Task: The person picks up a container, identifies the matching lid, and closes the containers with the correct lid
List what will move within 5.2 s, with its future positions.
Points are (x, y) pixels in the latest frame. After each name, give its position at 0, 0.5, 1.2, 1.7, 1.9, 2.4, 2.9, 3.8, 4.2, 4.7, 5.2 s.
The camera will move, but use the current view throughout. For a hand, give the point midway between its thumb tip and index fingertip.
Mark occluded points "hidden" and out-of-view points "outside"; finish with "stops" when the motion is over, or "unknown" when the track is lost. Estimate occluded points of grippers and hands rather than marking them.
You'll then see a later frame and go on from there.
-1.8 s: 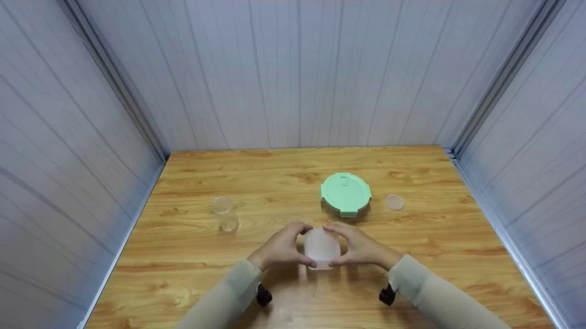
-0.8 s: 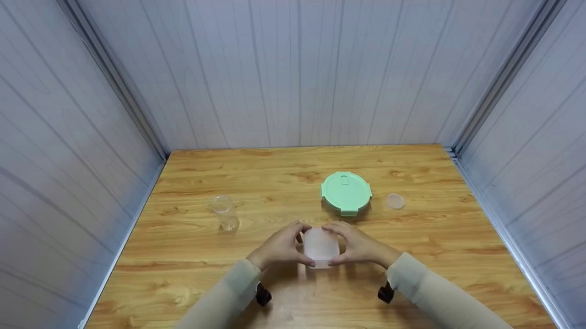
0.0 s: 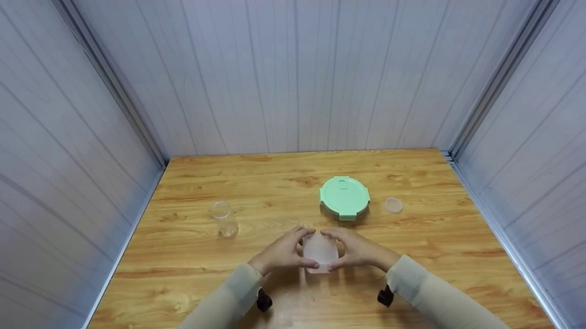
square translucent plastic container with lid: (320, 251) (320, 252) (320, 252) (320, 252) (320, 251) (320, 252) (320, 252) (320, 252) (319, 252) (318, 248) (313, 232)
left hand: (315, 245) (315, 247) (314, 246) (310, 243) (309, 243) (309, 243) (308, 239) (306, 243) (307, 247) (307, 250) (302, 234)
right hand: (321, 247) (320, 245) (321, 246) (325, 242) (325, 242) (326, 242) (325, 241) (327, 244) (329, 246) (327, 243) (323, 231)

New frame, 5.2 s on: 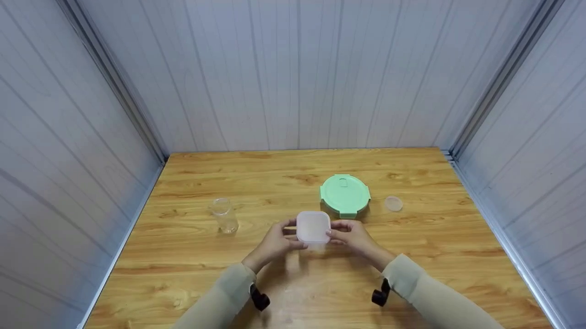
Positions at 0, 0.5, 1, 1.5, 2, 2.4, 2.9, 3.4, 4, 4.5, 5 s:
square translucent plastic container with lid: (313, 229) (307, 216) (304, 209) (299, 206) (295, 208) stops
left hand: (302, 232) (295, 217) (293, 212) (289, 205) (286, 205) (286, 207) (284, 207) (278, 208) (273, 214) (270, 214) (260, 209)
right hand: (323, 229) (317, 215) (314, 208) (307, 205) (303, 206) stops

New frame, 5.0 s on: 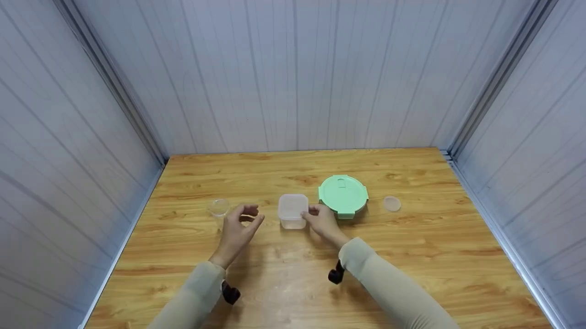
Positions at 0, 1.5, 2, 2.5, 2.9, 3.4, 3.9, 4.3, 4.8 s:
clear cylindrical jar: (222, 214) (222, 214) (222, 214) (223, 216) (223, 217) (224, 217) (228, 216) (235, 215) (243, 213)
left hand: (259, 210) (218, 201) (219, 205) (221, 209) (223, 210) (223, 210) (227, 209) (234, 209) (243, 208)

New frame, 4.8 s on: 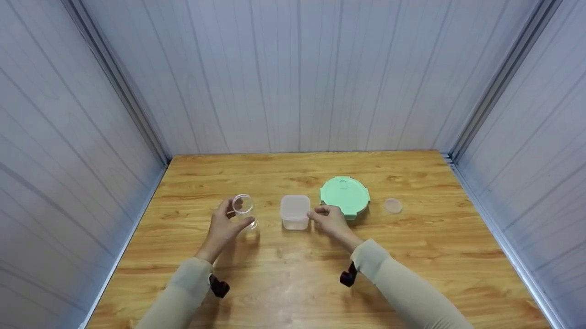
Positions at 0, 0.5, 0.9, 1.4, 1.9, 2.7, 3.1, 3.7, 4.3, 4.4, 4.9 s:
clear cylindrical jar: (245, 213) (256, 213) (265, 215) (279, 217) (292, 220) (307, 229) (314, 234) (322, 244) (326, 252) stops
left hand: (245, 208) (256, 208) (266, 210) (280, 213) (293, 214) (309, 224) (316, 229) (325, 238) (329, 245) (328, 245) (326, 249)
right hand: (308, 210) (314, 210) (316, 211) (316, 214) (314, 219) (313, 231) (319, 237) (327, 246) (331, 254) stops

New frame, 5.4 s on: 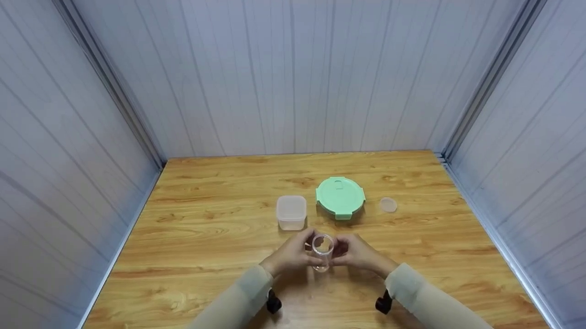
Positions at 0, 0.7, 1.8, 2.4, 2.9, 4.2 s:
right hand: (327, 257) (337, 244) (381, 205) (384, 201) stops

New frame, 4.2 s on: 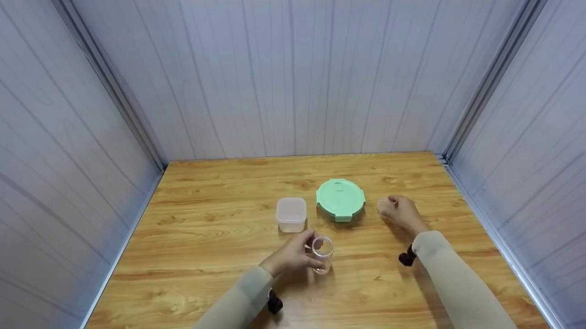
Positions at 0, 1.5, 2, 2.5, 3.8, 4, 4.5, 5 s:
small round translucent lid: (385, 206) (372, 208) (368, 210) (354, 215) (332, 235) (329, 237) (323, 242) (323, 244)
right hand: (382, 201) (369, 205) (364, 207) (350, 213) (327, 234) (324, 237) (319, 240) (317, 242)

